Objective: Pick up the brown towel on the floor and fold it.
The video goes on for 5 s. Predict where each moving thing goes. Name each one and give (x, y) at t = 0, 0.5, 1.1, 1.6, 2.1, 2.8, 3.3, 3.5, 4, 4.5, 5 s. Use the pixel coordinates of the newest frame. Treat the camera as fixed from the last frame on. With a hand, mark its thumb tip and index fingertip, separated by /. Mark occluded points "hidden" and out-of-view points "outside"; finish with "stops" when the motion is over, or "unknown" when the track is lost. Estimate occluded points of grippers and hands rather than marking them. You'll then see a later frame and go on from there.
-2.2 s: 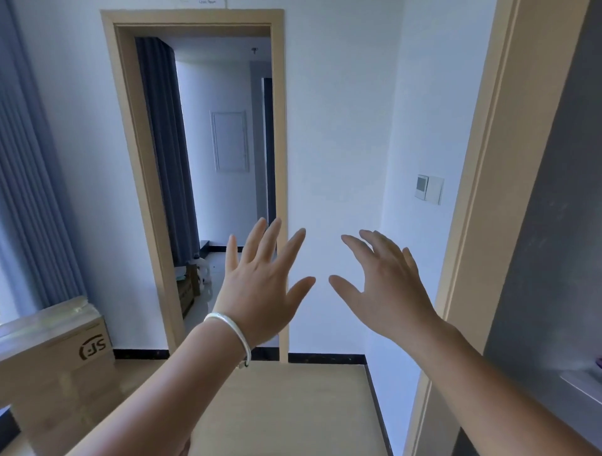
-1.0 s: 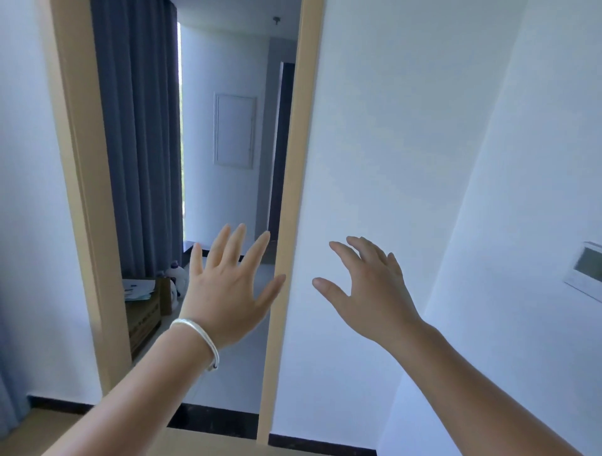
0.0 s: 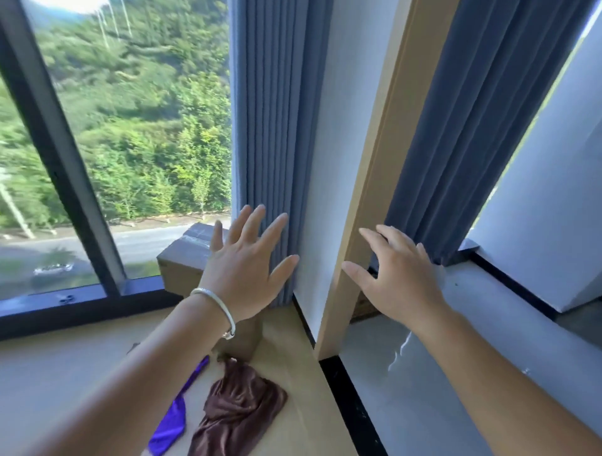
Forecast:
brown towel with white tag: (233, 393) (233, 393) (233, 393) (233, 393) (230, 389) (230, 388) (208, 393) (202, 408) (205, 413) (209, 411) (211, 406)
left hand: (295, 254)/(284, 210) (183, 261)/(166, 235) (169, 330)/(155, 314) (201, 396)/(193, 386) (215, 400)/(214, 395) (214, 400)/(213, 396) (173, 406)/(176, 403) (158, 440)/(161, 437) (195, 390)/(193, 386) (195, 398)/(196, 397) (188, 409)/(189, 404)
right hand: (349, 260)/(365, 228) (233, 264)/(241, 240) (208, 317)/(210, 303) (222, 391)/(221, 381) (227, 407)/(230, 401) (229, 409)/(226, 407) (217, 406)/(212, 404) (222, 390)/(222, 391) (225, 386)/(222, 380) (217, 374)/(219, 373) (228, 375)/(226, 375)

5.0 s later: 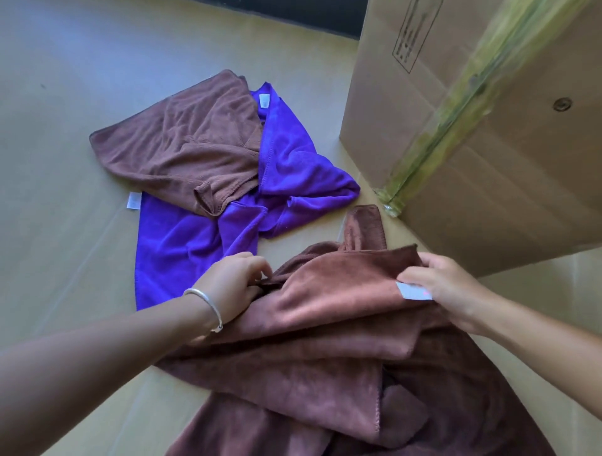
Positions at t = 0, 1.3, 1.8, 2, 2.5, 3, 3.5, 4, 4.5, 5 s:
brown towel with white tag: (315, 324) hidden hidden hidden hidden hidden outside outside outside outside

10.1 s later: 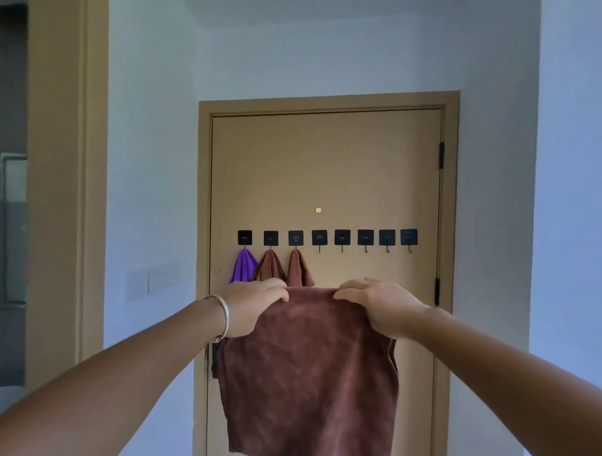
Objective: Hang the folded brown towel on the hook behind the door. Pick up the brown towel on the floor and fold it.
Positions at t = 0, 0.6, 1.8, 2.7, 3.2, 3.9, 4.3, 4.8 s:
brown towel with white tag: (309, 374) (309, 290) (318, 278) (315, 275) (315, 275) hidden hidden hidden
left hand: (249, 307)/(287, 299) (292, 267)/(311, 259) (312, 262)/(313, 261) (322, 254)/(318, 239) (355, 273)/(357, 252) (488, 364)/(539, 312) unknown
right hand: (363, 303)/(330, 292) (333, 262)/(332, 262) (326, 258)/(324, 256) (336, 261)/(337, 250) (366, 276)/(380, 262) (531, 407)/outside unknown

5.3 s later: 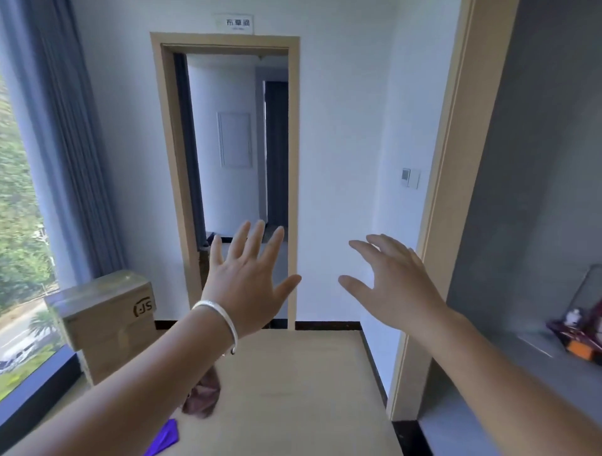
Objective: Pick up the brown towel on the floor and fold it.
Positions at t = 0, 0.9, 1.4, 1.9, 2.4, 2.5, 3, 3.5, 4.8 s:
left hand: (296, 272)/(277, 222) (319, 203)/(310, 180) (325, 190)/(317, 173) (300, 179)/(294, 167) (264, 187)/(256, 177) (256, 189)/(247, 180) (225, 212)/(211, 207) (194, 264)/(182, 265) (177, 375)/(170, 376)
right hand: (340, 271)/(350, 236) (341, 210)/(348, 194) (342, 195)/(347, 184) (313, 184)/(316, 176) (274, 189)/(274, 181) (266, 190)/(264, 183) (234, 211)/(225, 206) (205, 255)/(195, 253) (199, 354)/(196, 354)

